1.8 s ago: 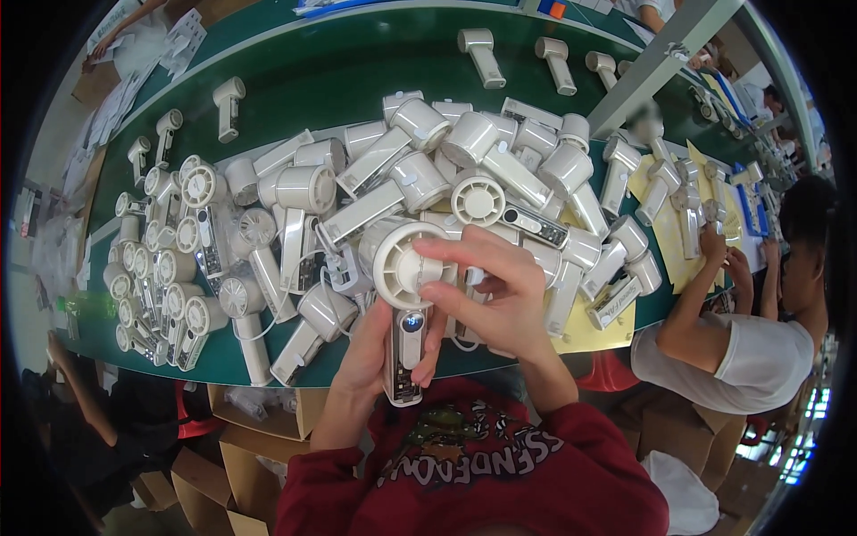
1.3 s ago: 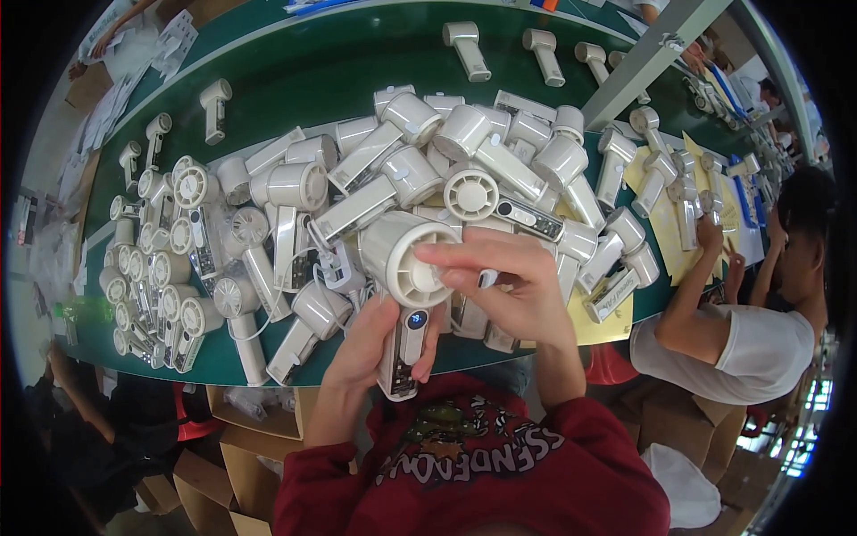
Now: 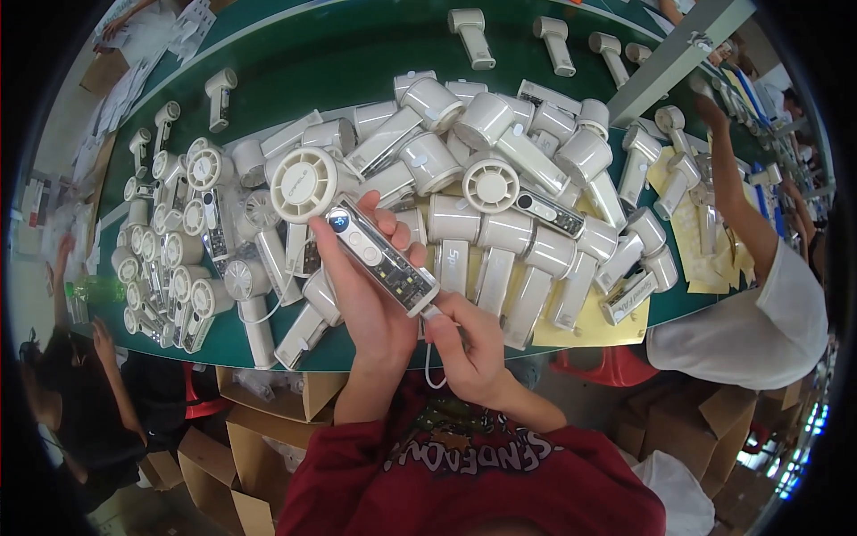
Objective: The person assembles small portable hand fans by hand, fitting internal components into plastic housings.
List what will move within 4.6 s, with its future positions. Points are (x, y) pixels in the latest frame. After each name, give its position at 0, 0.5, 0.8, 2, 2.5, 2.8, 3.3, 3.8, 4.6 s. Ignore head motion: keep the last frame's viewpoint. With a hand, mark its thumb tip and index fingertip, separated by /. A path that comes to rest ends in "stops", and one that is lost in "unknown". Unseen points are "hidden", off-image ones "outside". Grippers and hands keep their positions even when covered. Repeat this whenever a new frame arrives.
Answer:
white handheld fan: (351, 230) (331, 244) (327, 247) (250, 64) (255, 85) stops
white handheld fan: (471, 36) (471, 36) (471, 36) (471, 36) (471, 36) outside (433, 148) (391, 200) (353, 189)
white charging cable: (428, 362) (424, 368) (430, 365) (400, 360) (470, 364) (474, 356) (436, 339) (433, 346) (382, 317)
left hand: (311, 222)/(376, 195) (282, 248)/(350, 199) (284, 252)/(346, 204) (278, 41)/(262, 51) (347, 31)/(322, 31) (451, 26)/(435, 36) (415, 143)/(462, 157) (379, 187)/(416, 176) (379, 190)/(389, 154)
right hand: (432, 319)/(432, 327) (436, 323)/(434, 333) (431, 314)/(434, 327) (398, 347)/(403, 357) (530, 308)/(515, 318) (526, 297)/(504, 302) (431, 297)/(446, 302) (445, 309)/(448, 319) (635, 324)/(679, 252)

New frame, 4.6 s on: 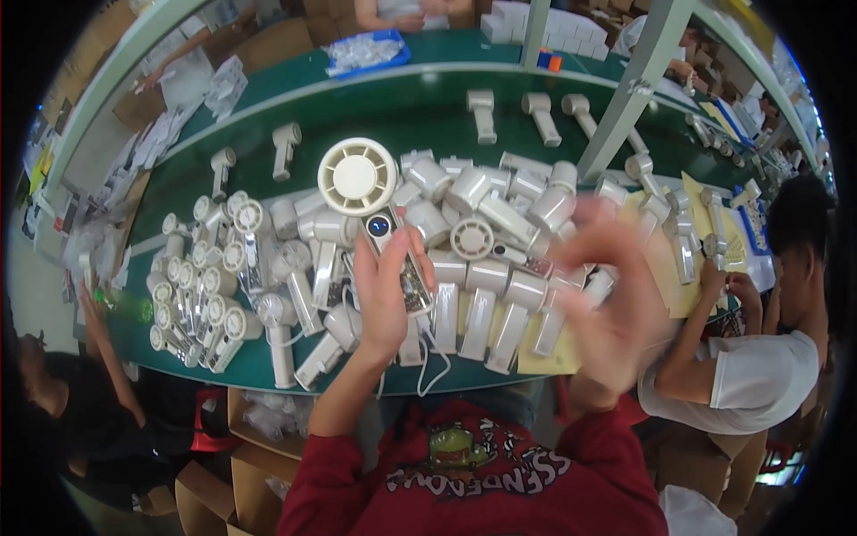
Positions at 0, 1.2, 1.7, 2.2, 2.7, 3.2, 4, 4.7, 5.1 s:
white handheld fan: (378, 221) (210, 88) (289, 76) (236, 88) (157, 67) (305, 52) (233, 113) (289, 94) (307, 102)
white charging cable: (431, 375) (431, 375) (431, 375) (431, 375) (431, 375) (431, 375) (366, 376) (409, 341) (410, 353)
left hand: (392, 232)/(400, 210) (367, 132)/(389, 120) (396, 146)/(412, 136) (379, 152)/(404, 123) (367, 180)/(415, 117) (405, 171)/(442, 138) (259, 155)/(298, 126) (315, 145)/(348, 129) (326, 146)/(359, 134)

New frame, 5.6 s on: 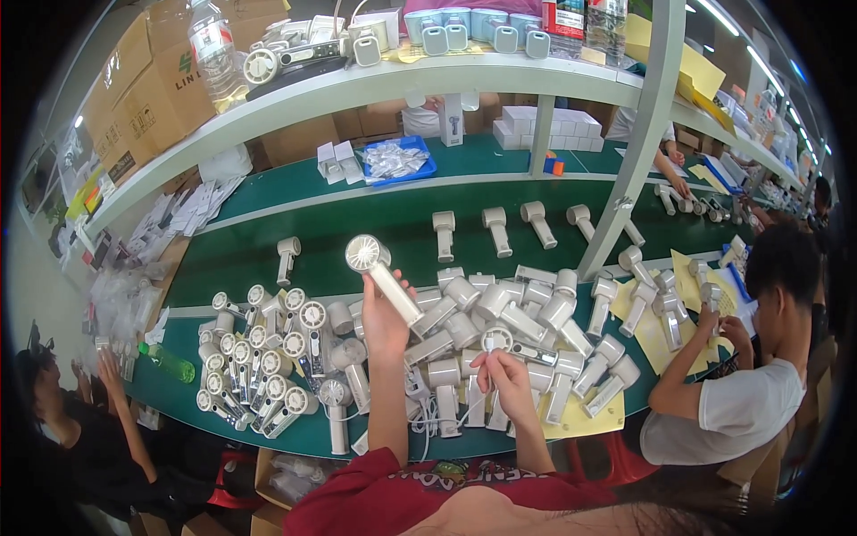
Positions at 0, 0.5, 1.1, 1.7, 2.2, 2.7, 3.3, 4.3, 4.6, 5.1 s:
white handheld fan: (383, 277) (398, 285) (410, 296) (426, 304) (441, 299) (429, 261) (363, 228) (346, 255) stops
white handheld fan: (443, 233) (443, 233) (443, 233) (443, 233) (443, 233) (443, 233) (443, 233) (446, 292) (442, 289) (428, 282)
white charging cable: (463, 417) (455, 413) (445, 407) (437, 411) (435, 413) (440, 407) (501, 403) (433, 422) stops
left hand: (362, 277)/(386, 268) (387, 279)/(394, 269) (398, 287)/(407, 275) (408, 303)/(420, 285) (404, 297)/(441, 282) (412, 254)/(438, 254) (378, 228)/(367, 227) (440, 279)/(450, 274) (449, 283)/(438, 265) (440, 284)/(430, 268)

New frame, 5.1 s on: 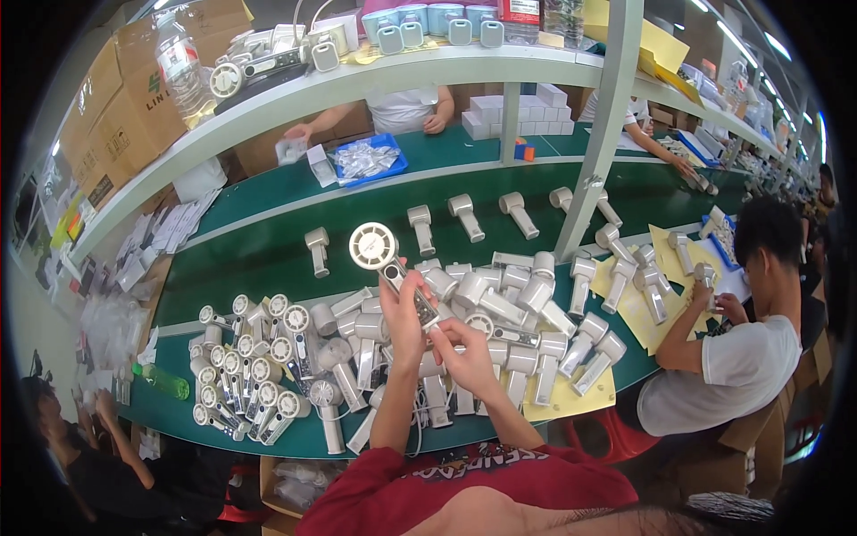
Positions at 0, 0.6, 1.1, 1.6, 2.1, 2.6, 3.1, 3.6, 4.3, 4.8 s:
white handheld fan: (392, 272) (384, 274) (394, 269) (320, 247) (355, 227) (307, 263) stops
white handheld fan: (422, 229) (422, 229) (422, 229) (422, 229) (422, 229) (422, 229) (411, 217) (417, 271) (387, 283) (415, 285)
white charging cable: (420, 409) (420, 410) (421, 413) (417, 411) (463, 416) (468, 411) (428, 400) (420, 412) stops
left hand: (413, 275)/(403, 261) (410, 285)/(413, 265) (426, 283)/(419, 260) (320, 230)/(343, 231) (347, 239)/(349, 243) (343, 242)/(330, 239) (408, 222)/(412, 226) (415, 280)/(423, 281) (409, 295)/(397, 282) (417, 301)/(419, 282)
right hand: (434, 334)/(431, 340) (436, 337)/(434, 345) (438, 334)/(434, 340) (421, 362)/(421, 362) (469, 349)/(467, 353) (473, 346)/(471, 351) (475, 325)/(469, 326) (433, 336)/(430, 335) (432, 346)/(428, 348) (446, 344)/(442, 349)

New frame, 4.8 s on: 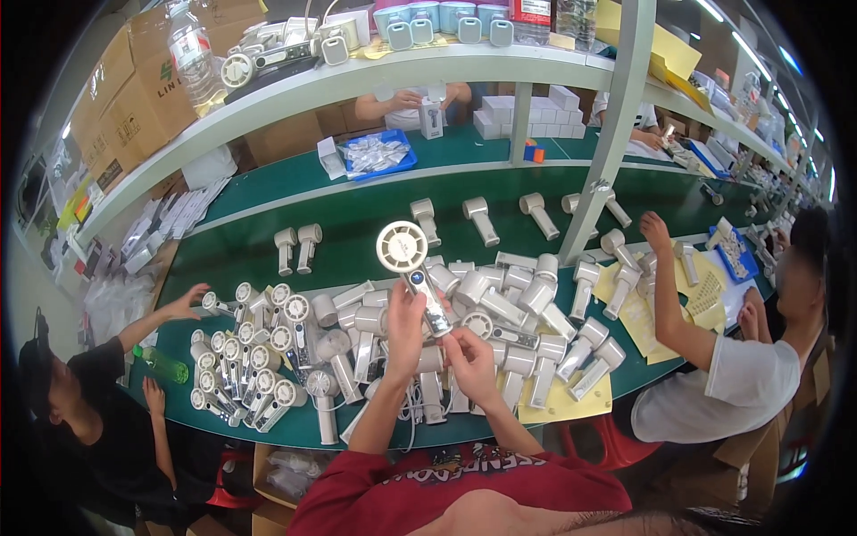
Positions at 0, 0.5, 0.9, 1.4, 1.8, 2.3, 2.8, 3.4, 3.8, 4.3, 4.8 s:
white handheld fan: (415, 277) (428, 274) (440, 279) (417, 285) (442, 308) (438, 317) (434, 320) (339, 232) (328, 247) stops
white handheld fan: (426, 220) (426, 220) (426, 220) (426, 220) (426, 220) (426, 220) (426, 220) (426, 220) (404, 212) (485, 265) (396, 352)
white charging cable: (414, 407) (415, 408) (422, 404) (417, 403) (417, 403) (413, 407) (414, 420) (412, 405) (413, 394) (421, 402) (452, 413)
left hand: (418, 294)/(422, 275) (429, 296)/(434, 274) (425, 284)/(428, 270) (404, 283)/(412, 273) (421, 298)/(441, 297) (444, 327)/(443, 324) (458, 338)/(432, 306) (350, 234)/(334, 237) (410, 228)/(387, 223) (429, 251)/(434, 244) (407, 330)/(400, 310)
right hand: (445, 338)/(441, 343) (448, 343)/(444, 347) (448, 337)/(452, 336) (465, 324)/(462, 315) (491, 304)/(483, 297) (457, 310)/(461, 287) (443, 317)/(454, 301) (516, 337)/(521, 320) (529, 377)/(520, 369) (470, 333)/(464, 340) (452, 371)/(439, 379)

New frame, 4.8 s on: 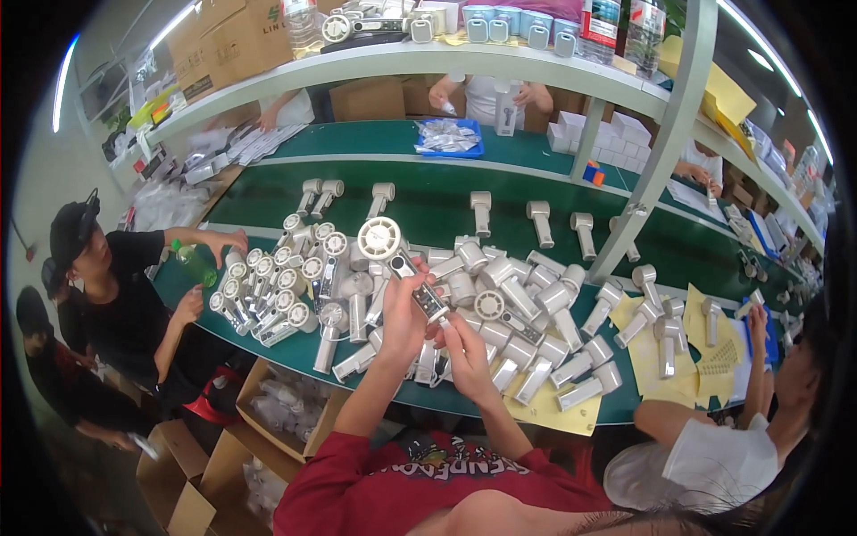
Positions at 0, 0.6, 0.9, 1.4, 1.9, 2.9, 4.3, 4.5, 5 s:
white handheld fan: (399, 265) (362, 260) (376, 256) (397, 259) (401, 258) (412, 272) (376, 200) (363, 205) (363, 205)
white handheld fan: (481, 212) (481, 212) (481, 212) (481, 212) (481, 212) (481, 212) (481, 212) (481, 212) (449, 183)
white charging cable: (437, 368) (413, 367) (404, 370) (408, 379) (413, 379) (410, 363) (404, 358) (405, 363) (406, 355)
left hand: (422, 279)/(422, 263) (413, 281)/(401, 264) (423, 289)/(415, 269) (421, 287)/(432, 274) (436, 296)/(436, 273) (412, 278)/(442, 288) (387, 211)/(372, 205) (380, 199)/(366, 188) (455, 187)/(462, 196)
right hand: (449, 329)/(436, 334) (430, 327)/(422, 340) (422, 334)/(413, 345) (427, 342)/(417, 354) (433, 338)/(425, 348) (476, 309)/(468, 316) (531, 359)/(538, 340) (555, 369)/(555, 357) (505, 314)/(493, 326)

